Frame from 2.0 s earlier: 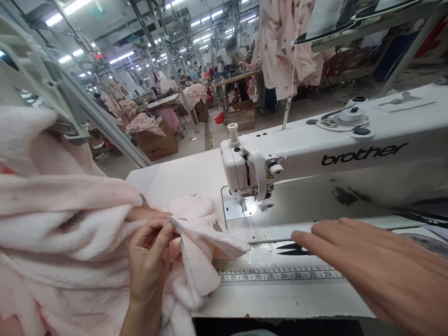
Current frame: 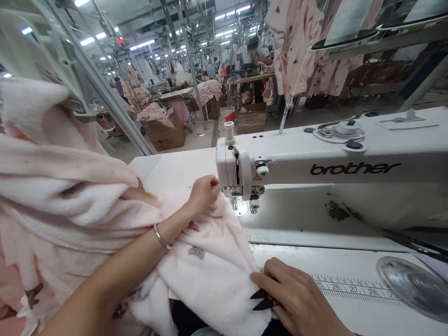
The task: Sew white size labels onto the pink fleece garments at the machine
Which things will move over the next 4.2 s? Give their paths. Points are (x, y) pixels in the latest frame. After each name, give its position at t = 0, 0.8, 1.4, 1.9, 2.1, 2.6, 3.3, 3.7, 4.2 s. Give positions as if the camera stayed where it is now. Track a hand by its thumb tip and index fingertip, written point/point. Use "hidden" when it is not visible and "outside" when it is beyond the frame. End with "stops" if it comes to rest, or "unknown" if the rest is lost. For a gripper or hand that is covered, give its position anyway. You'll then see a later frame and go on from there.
pink fleece garment: (133, 224) (141, 218) (148, 215) (151, 219) stops
red and black thread snips: (270, 300) (331, 217) (336, 218) stops
white size label: hidden hidden (229, 205) (232, 218) stops
left hand: (218, 185)/(217, 188) (224, 208)/(225, 209) (224, 203)/(226, 204) (231, 214)/(227, 219) (230, 215)/(227, 220) (230, 216)/(227, 220) (230, 216)/(227, 221) (221, 226)/(229, 216) (221, 241)/(233, 223)
right hand: (285, 287)/(256, 284) (314, 230)/(316, 215) (236, 270)/(229, 253) (250, 235)/(239, 223) (249, 237)/(237, 221) stops

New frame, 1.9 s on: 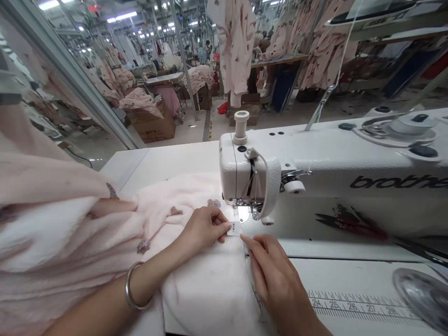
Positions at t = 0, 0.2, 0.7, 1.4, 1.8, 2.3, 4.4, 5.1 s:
pink fleece garment: (133, 238) (137, 235) (139, 232) (138, 233) (135, 236) (136, 234) (136, 227) (139, 224)
white size label: (234, 229) (233, 228) (233, 227) (233, 227) (234, 228) (233, 227) (235, 215) (235, 214)
left hand: (232, 223)/(228, 228) (231, 225)/(227, 230) (230, 225)/(226, 229) (231, 225)/(227, 231) (222, 241)/(231, 228) (222, 257)/(234, 235) (222, 245)/(234, 228) (221, 238)/(235, 223)
right hand: (257, 253)/(243, 236) (255, 254)/(240, 233) (255, 253)/(238, 230) (257, 252)/(240, 230) (256, 249)/(240, 230) (255, 250)/(241, 230) (262, 226)/(242, 214) (266, 244)/(238, 221)

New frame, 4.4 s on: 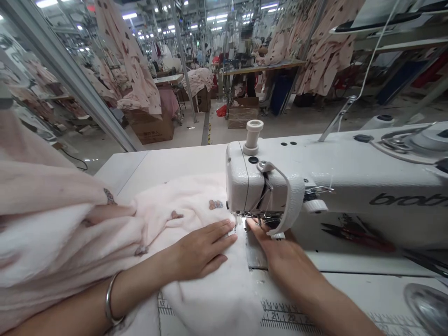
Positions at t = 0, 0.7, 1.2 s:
right hand: (266, 237)/(245, 223) (271, 256)/(242, 231) (275, 259)/(242, 230)

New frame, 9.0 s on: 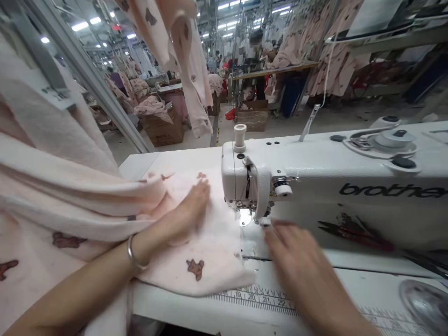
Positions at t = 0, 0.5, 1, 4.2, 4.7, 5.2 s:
pink fleece garment: (119, 210) (132, 212) (140, 215) (24, 246) (30, 233) (20, 255)
left hand: (209, 203)/(217, 191) (201, 217)/(224, 205) (228, 222)/(229, 210) (188, 228)/(193, 222) (185, 227)/(187, 229) (225, 233)/(214, 248)
right hand: (279, 244)/(263, 226) (260, 303)/(244, 301) (256, 309)/(244, 289) unknown

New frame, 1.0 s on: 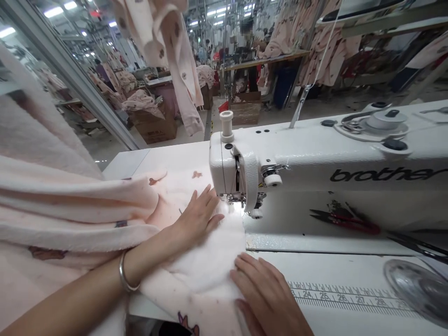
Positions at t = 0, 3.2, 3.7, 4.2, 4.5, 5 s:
pink fleece garment: (126, 215) outside outside outside outside outside
left hand: (221, 216)/(222, 204) (174, 225)/(181, 219) (171, 225)/(174, 226) (212, 229)/(203, 245) (229, 267)/(218, 269) (189, 271)/(188, 269)

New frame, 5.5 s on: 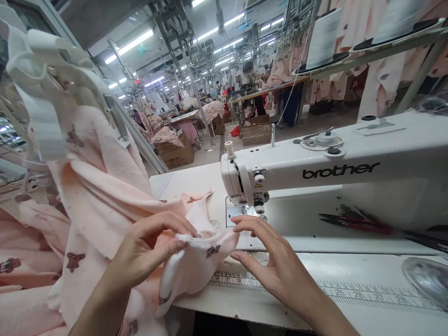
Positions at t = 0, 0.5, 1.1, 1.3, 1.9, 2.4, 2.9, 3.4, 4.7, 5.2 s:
pink fleece garment: (115, 215) (113, 212) (117, 215) (117, 213) (119, 212) (121, 215) (123, 218) (125, 226) (122, 211) (122, 211)
red and black thread snips: (350, 223) (350, 223) (350, 223) (348, 222) (287, 254) (270, 257) (364, 227) stops
left hand: (183, 239)/(188, 240) (181, 223)/(179, 225) (196, 214)/(192, 216) (197, 218)/(192, 219) (202, 222)/(199, 222) (202, 222)/(199, 221) (235, 235)/(227, 235) (219, 204)/(220, 209) (187, 172)/(189, 163) (131, 144)/(130, 142)
right hand: (238, 250)/(234, 238) (247, 243)/(248, 247) (318, 234)/(307, 227) (372, 227)/(356, 235) (285, 258)/(295, 258) (287, 254)/(279, 260) (283, 238)/(283, 221) (257, 294)/(258, 280) unknown

